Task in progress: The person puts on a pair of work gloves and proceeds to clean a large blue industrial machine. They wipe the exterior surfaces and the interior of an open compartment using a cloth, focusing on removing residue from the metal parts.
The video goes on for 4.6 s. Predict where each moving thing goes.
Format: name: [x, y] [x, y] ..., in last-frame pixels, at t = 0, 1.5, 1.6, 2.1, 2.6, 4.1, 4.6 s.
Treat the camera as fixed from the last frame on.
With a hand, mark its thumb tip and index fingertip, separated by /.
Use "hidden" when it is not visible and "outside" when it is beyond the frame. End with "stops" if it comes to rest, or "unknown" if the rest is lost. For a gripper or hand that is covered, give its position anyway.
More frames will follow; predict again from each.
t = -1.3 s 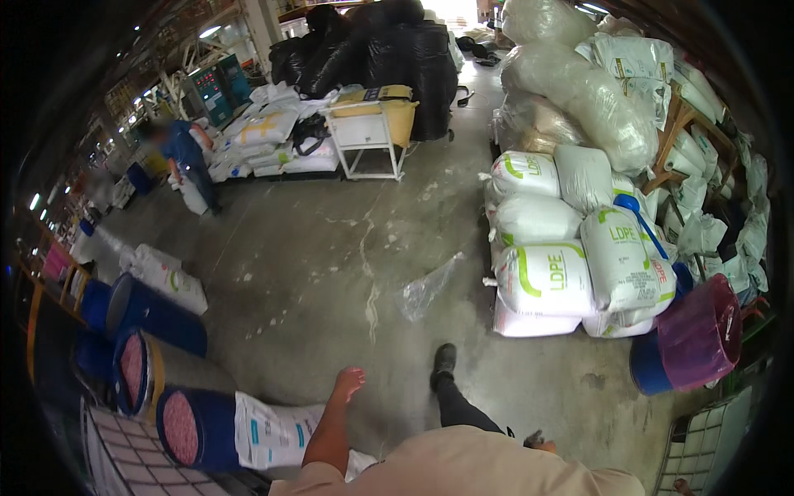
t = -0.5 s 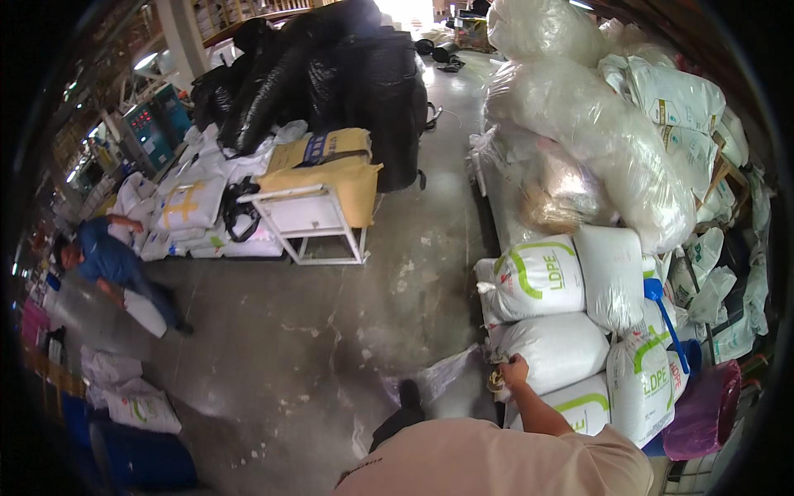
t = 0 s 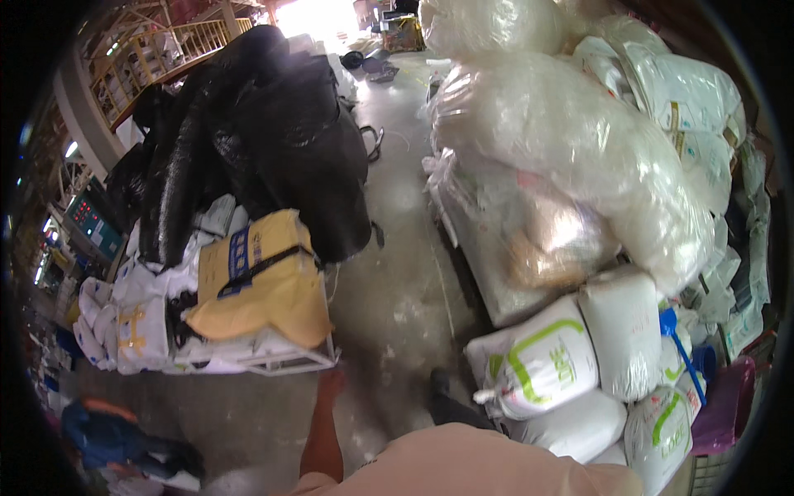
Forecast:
knit work glove with yellow cuff: hidden [402, 106] [403, 107] [412, 94] [418, 86] [418, 58] [427, 65]
knit work glove with yellow cuff: hidden [403, 107] [404, 108] [412, 95] [418, 86] [418, 59] [427, 65]
left hand: [337, 382]/[339, 379] [368, 134]/[368, 138] [362, 138]/[363, 141] [372, 90]/[371, 93] [365, 107]/[365, 109] [383, 71]/[384, 71] [400, 52]/[400, 53]
right hand: [517, 452]/[526, 456] [407, 104]/[410, 105] [408, 105]/[411, 105] [435, 127]/[441, 129] [417, 85]/[421, 86] [419, 58]/[422, 58] [428, 64]/[430, 65]

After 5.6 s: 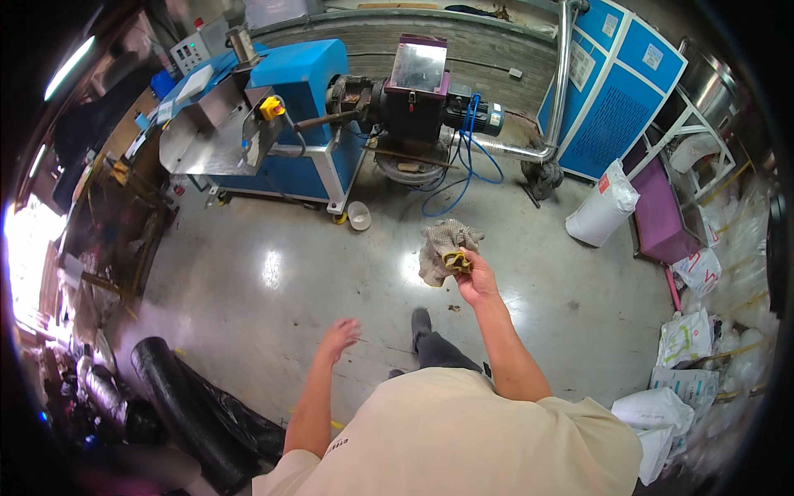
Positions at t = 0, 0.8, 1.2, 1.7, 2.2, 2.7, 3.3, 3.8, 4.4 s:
knit work glove with yellow cuff: [449, 250] [395, 150] [378, 144] [374, 139] [375, 131] [378, 132] [399, 106] [407, 104] [408, 128]
knit work glove with yellow cuff: [443, 254] [393, 151] [375, 146] [372, 140] [374, 133] [377, 133] [399, 108] [407, 106] [408, 130]
left hand: [354, 324]/[357, 323] [394, 154]/[398, 153] [378, 145]/[381, 145] [373, 138]/[375, 140] [375, 131]/[377, 134] [377, 132]/[378, 134] [397, 106]/[399, 107] [406, 105]/[408, 102] [401, 129]/[402, 125]
right hand: [465, 250]/[462, 246] [405, 152]/[405, 150] [417, 130]/[418, 133] [407, 126]/[407, 131] [409, 112]/[405, 120] [408, 115]/[405, 123] [405, 117]/[403, 120] [408, 110]/[403, 116] [438, 89]/[443, 90]

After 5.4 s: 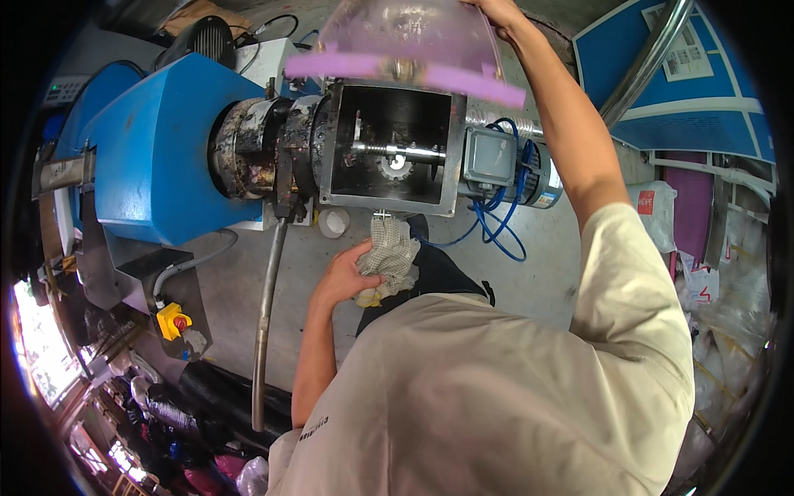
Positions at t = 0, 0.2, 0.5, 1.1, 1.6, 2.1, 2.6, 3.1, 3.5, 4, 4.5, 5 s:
purple hinged machine lid with window: [407, 45] [403, 38] [410, 41] [409, 23] stops
knit work glove with yellow cuff: [388, 257] [389, 265] [368, 286] [364, 290] [351, 287] [353, 270] [341, 246] [374, 193] [412, 268] [508, 361] [520, 402] [519, 420]
knit work glove with yellow cuff: [387, 264] [389, 272] [371, 294] [367, 299] [355, 297] [357, 280] [346, 256] [363, 210] [389, 280] [441, 354] [509, 401] [525, 418]
left hand: [383, 279]/[378, 240] [383, 288]/[377, 249] [368, 311]/[361, 273] [363, 316]/[357, 278] [352, 311]/[345, 270] [355, 300]/[343, 260] [345, 268]/[328, 234] [343, 197]/[360, 160] [386, 274]/[396, 214] [441, 351]/[457, 336] [516, 408]/[514, 396] [516, 425]/[521, 416]
right hand: outside [456, 1]/[454, 4] [449, 10]/[446, 16] [518, 43]/[510, 54] [548, 116]/[535, 110] [418, 43]/[430, 33] [391, 43]/[406, 34] [409, 240]/[402, 181] [428, 304]/[434, 285] [536, 380]/[534, 375] [520, 410]/[534, 402] [514, 426]/[520, 423]

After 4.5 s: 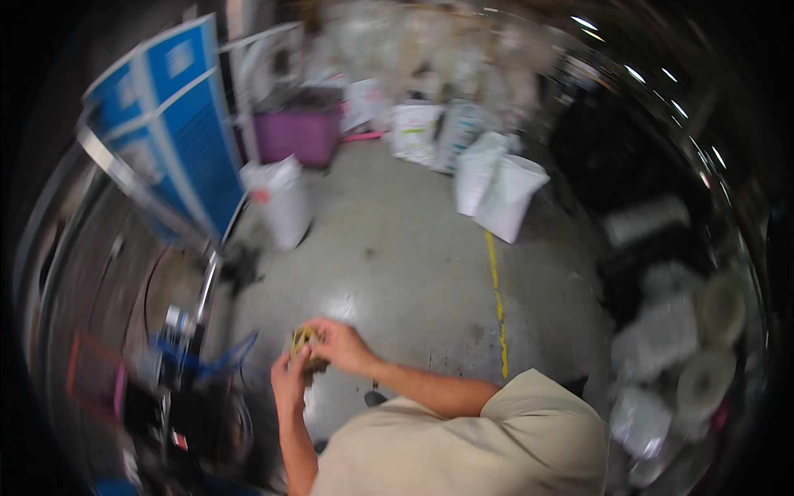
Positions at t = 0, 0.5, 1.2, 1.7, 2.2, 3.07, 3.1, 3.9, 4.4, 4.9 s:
knit work glove with yellow cuff: [305, 343] [389, 326] [326, 360] [329, 368] [337, 366] [338, 353] [337, 352] [342, 324] [329, 329] [330, 336]
knit work glove with yellow cuff: [306, 356] [383, 319] [329, 386] [324, 387] [337, 384] hidden hidden [350, 374] [322, 349] hidden
left hand: [309, 349]/[311, 349] [392, 329]/[383, 324] [327, 367]/[332, 388] [322, 372]/[327, 382] [335, 369]/[337, 376] [352, 373]/[347, 377] [348, 373]/[343, 379] [357, 379]/[354, 386] [342, 346]/[331, 360] [344, 358]/[339, 369]
right hand: [313, 344]/[308, 326] [402, 328]/[402, 321] [330, 345]/[331, 344] [340, 359]/[348, 360] [348, 361]/[354, 360] [341, 348]/[334, 355] [339, 347]/[331, 354] [344, 300]/[329, 308] [322, 322]/[307, 322] [323, 341]/[314, 330]

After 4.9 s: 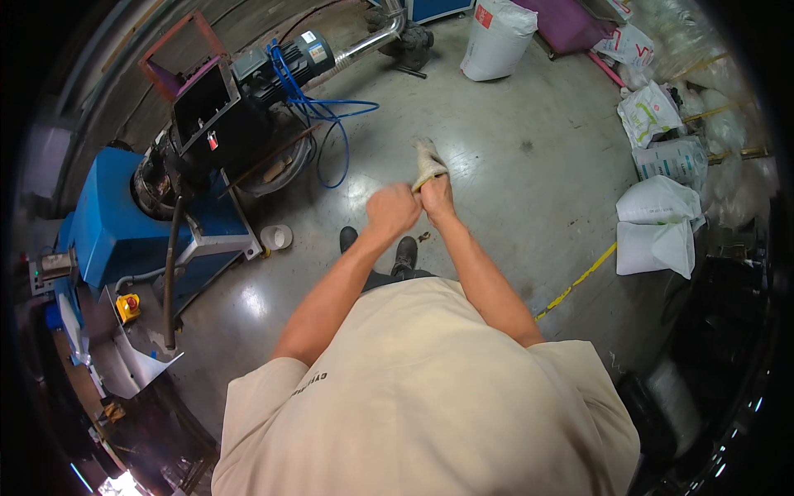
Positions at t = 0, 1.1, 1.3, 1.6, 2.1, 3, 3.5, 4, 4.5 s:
knit work glove with yellow cuff: [428, 164] [463, 155] [463, 158] [473, 163] hidden hidden hidden hidden hidden
knit work glove with yellow cuff: hidden hidden hidden [409, 203] [407, 190] [410, 183] [411, 189] [407, 188] [409, 167]
left hand: [420, 194]/[405, 198] [454, 206]/[441, 211] [455, 203]/[444, 209] [456, 210]/[446, 212] [397, 162]/[406, 176] [401, 182]/[396, 174] [406, 178]/[408, 184] [394, 187]/[392, 177] [407, 210]/[416, 191]
right hand: [417, 161]/[418, 146] [493, 131]/[461, 112] [501, 132]/[452, 112] [510, 130]/[465, 113] [460, 145]/[462, 139] [420, 168]/[425, 164] [416, 183]/[424, 192] [418, 188]/[423, 194] [427, 197]/[428, 191]

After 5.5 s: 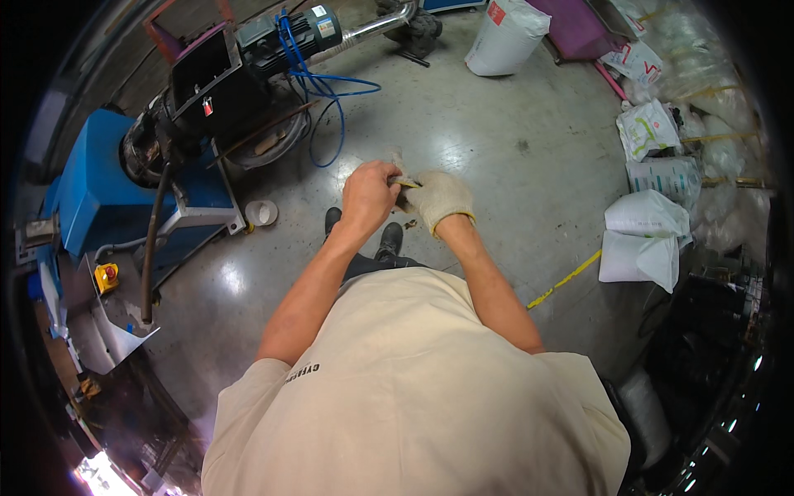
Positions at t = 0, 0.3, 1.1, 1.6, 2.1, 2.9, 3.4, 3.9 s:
knit work glove with yellow cuff: [401, 181] [410, 187] [383, 159] [364, 127] [366, 119] [284, 78] [170, 69] hidden
left hand: [393, 185]/[394, 170] [399, 180]/[396, 175] [379, 156]/[396, 149] [350, 112]/[380, 102] [379, 105]/[368, 89] [277, 51]/[261, 35] [149, 47]/[167, 43] [177, 44]/[166, 44]
right hand: [409, 190]/[418, 185] [415, 187]/[421, 187] [381, 195]/[388, 191] [366, 174]/[374, 170] [370, 164]/[383, 158] [310, 82]/[318, 66] [204, 109]/[207, 101] [263, 62]/[265, 62]

